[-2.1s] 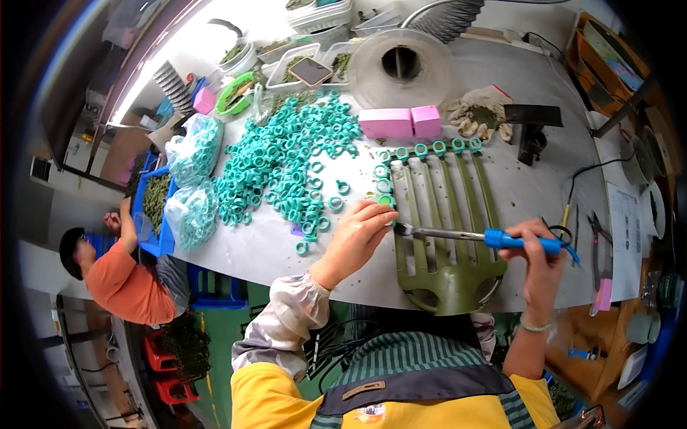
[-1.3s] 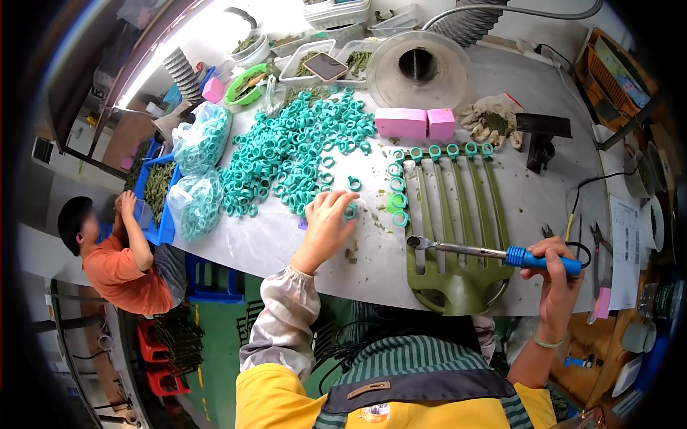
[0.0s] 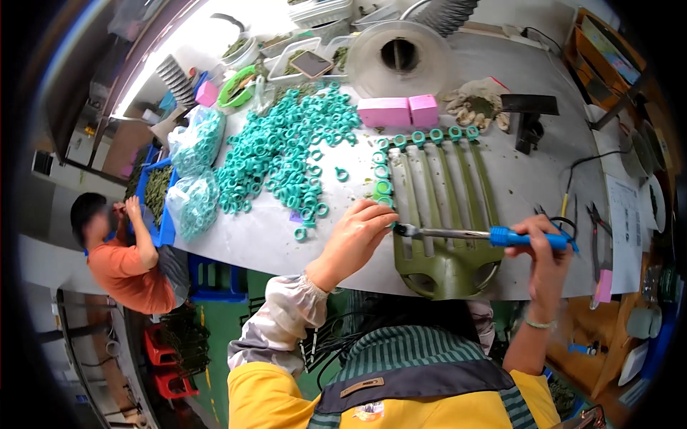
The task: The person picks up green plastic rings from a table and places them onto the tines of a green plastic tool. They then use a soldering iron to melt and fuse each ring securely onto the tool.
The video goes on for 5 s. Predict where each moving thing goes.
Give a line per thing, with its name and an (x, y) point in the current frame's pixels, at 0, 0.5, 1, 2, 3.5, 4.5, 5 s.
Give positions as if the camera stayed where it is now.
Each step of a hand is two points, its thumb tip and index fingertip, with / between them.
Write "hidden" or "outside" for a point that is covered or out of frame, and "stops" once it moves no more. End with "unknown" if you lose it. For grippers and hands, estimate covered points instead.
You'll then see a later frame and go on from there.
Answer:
blue-handled soldering iron: (483, 235) (488, 250) (493, 251) (497, 258) (491, 181) (490, 187) (494, 191)
teal plastic ring: (301, 234) (301, 230) (328, 228) (391, 239) stops
teal plastic ring: hidden hidden hidden hidden hidden (390, 167) (406, 170)
left hand: (389, 231)/(397, 217) (301, 237)/(303, 221) (331, 239)/(330, 220) (337, 223)/(325, 215) (398, 158)/(402, 145) (391, 175)/(399, 161) (402, 177)/(411, 162)
right hand: (533, 226)/(520, 231) (547, 240)/(535, 244) (554, 241)/(540, 248) (555, 244)/(544, 250) (541, 182)/(528, 184) (542, 186)/(527, 191) (543, 188)/(530, 193)

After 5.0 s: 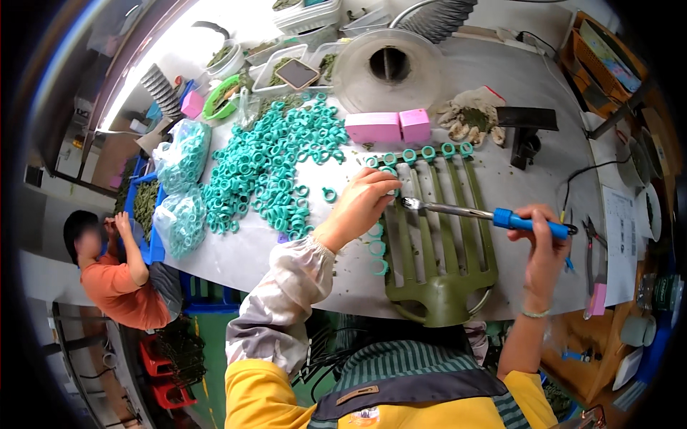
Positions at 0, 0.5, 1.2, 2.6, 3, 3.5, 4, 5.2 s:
blue-handled soldering iron: (486, 216) (487, 225) (486, 228) (491, 241) (494, 244) (495, 244) (491, 243) (496, 259)
teal plastic ring: (330, 195) (323, 192) (388, 207) stops
teal plastic ring: hidden hidden hidden (285, 182) (300, 193) (355, 218) (393, 225) (396, 222)
left hand: (390, 198)/(399, 182) (328, 194)/(328, 183) (389, 212)/(398, 197) (288, 175)/(287, 175) (306, 197)/(311, 184) (362, 230)/(369, 210) (389, 235)/(401, 218) (347, 213)/(361, 201)
right hand: (538, 212)/(524, 216) (546, 222)/(530, 227) (541, 226)/(525, 230) (554, 237)/(540, 241) (557, 239)/(542, 243) (556, 240)/(540, 244) (547, 238)/(531, 242) (558, 252)/(544, 256)

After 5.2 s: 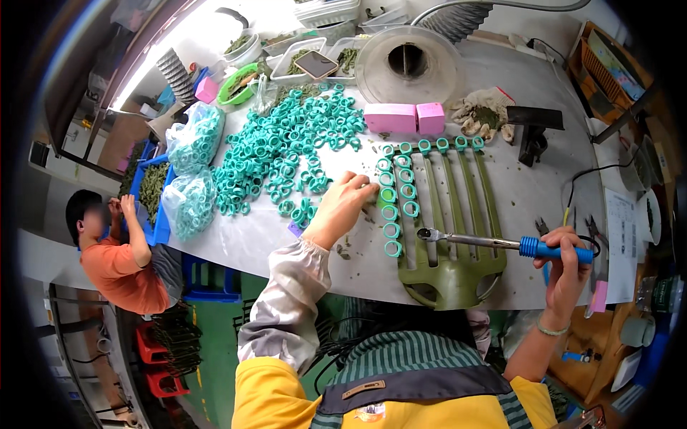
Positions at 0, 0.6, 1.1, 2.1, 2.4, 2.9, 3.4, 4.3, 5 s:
blue-handled soldering iron: (507, 245) (510, 245) (510, 248) (510, 255) (511, 255) (507, 258) (519, 261) (504, 187) (514, 204)
teal plastic ring: (368, 190) (343, 196) (369, 203) (413, 228) stops
teal plastic ring: hidden hidden hidden hidden (325, 215) (418, 250) stops
left hand: (361, 200)/(375, 188) (346, 202)/(343, 195) (365, 214)/(371, 194) (334, 204)/(327, 206) (339, 214)/(334, 206) (413, 259)/(423, 242) (366, 235)/(379, 218) (418, 169)/(426, 156) (310, 161)/(310, 159)
right hand: (566, 239)/(552, 243) (570, 239)/(555, 245) (568, 243)/(554, 248) (568, 246)/(554, 253) (569, 247)/(555, 254) (560, 248)/(545, 253) (575, 250)/(563, 256) (544, 191)/(532, 191) (566, 205)/(554, 208)

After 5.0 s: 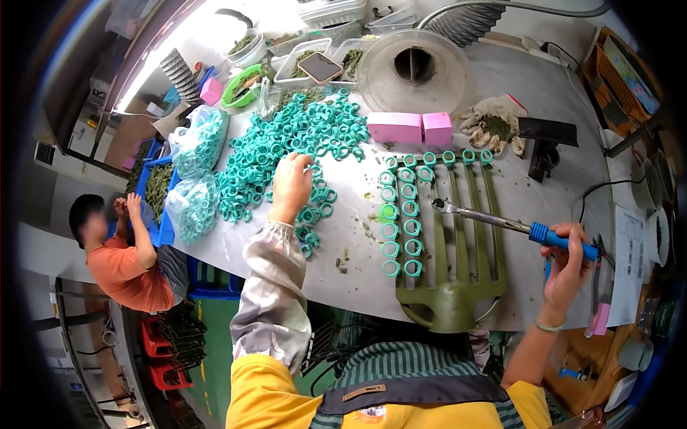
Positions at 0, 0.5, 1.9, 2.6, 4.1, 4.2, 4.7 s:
blue-handled soldering iron: (520, 226) (517, 227) (522, 240) (521, 239) (529, 258) stops
teal plastic ring: (308, 164) (313, 167) (430, 190) stops
teal plastic ring: hidden hidden (296, 173) (417, 206) (432, 207) stops
teal plastic ring: hidden hidden hidden hidden (413, 224) (422, 225) (434, 230)
left hand: (312, 168)/(313, 166) (314, 170)/(312, 168) (307, 182)/(300, 170) (420, 217)/(427, 199) (410, 235)/(426, 217) (418, 237)/(433, 220) (428, 238)/(441, 221)
right hand: (574, 232)/(561, 233) (576, 234)/(561, 234) (578, 244)/(565, 247) (574, 244)/(558, 246) (584, 261)/(569, 261) (582, 259)/(567, 260) (576, 257)/(562, 260)

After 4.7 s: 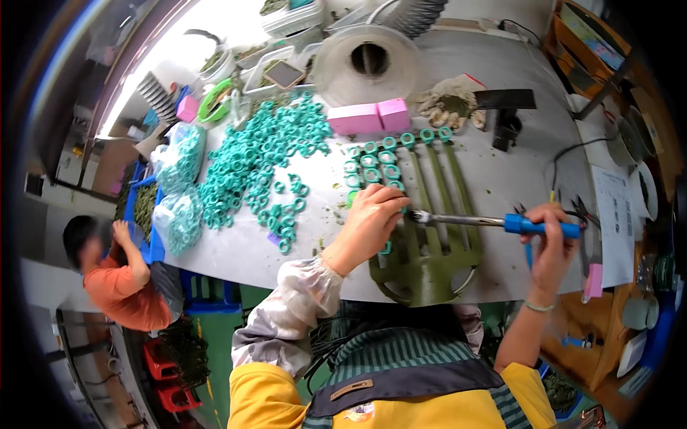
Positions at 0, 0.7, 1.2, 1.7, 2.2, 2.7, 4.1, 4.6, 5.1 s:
blue-handled soldering iron: (496, 222) (501, 235) (503, 238) (507, 238) (502, 234) (509, 238) (513, 246) (529, 227) (523, 216)
teal plastic ring: hidden (291, 219) (288, 220) (290, 224) (396, 226) (411, 225) (400, 224) stops
left hand: (399, 218)/(409, 200) (299, 218)/(287, 217) (295, 219)/(287, 213) (304, 222)/(297, 223) (400, 235)/(409, 218) (405, 229)/(413, 213) (407, 254)/(415, 237) (410, 304)/(419, 284) (285, 240)/(289, 228)
right hand: (550, 215)/(535, 220) (563, 226)/(549, 234) (567, 229)/(554, 237) (571, 230)/(557, 238) (560, 225)/(545, 232) (567, 229)/(553, 237) (568, 234)/(555, 241) (589, 229)/(576, 231) (588, 218)/(573, 220)

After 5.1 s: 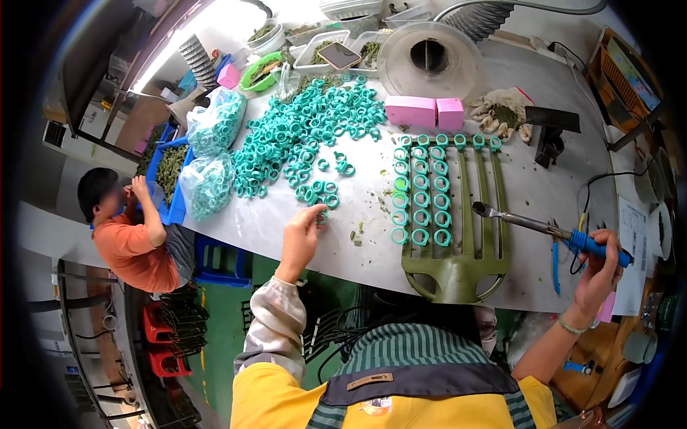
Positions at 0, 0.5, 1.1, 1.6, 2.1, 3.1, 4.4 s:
blue-handled soldering iron: (556, 232) (546, 208) (539, 194) (545, 209) (546, 212) (550, 213) (546, 220)
teal plastic ring: (321, 217) (436, 164) (460, 157) stops
teal plastic ring: hidden hidden hidden (326, 162) (330, 153) (463, 170) (460, 168)
left hand: (320, 221)/(327, 209) (429, 175)/(436, 159) (452, 163)/(461, 150) (324, 169)/(332, 158) (328, 155)/(332, 148) (447, 166)/(453, 153) (441, 192)/(449, 176)
right hand: (613, 243)/(600, 242) (594, 216)/(581, 218) (581, 202)/(569, 203) (595, 217)/(583, 218) (597, 219)/(585, 219) (594, 218)/(581, 222) (596, 226)/(582, 228)

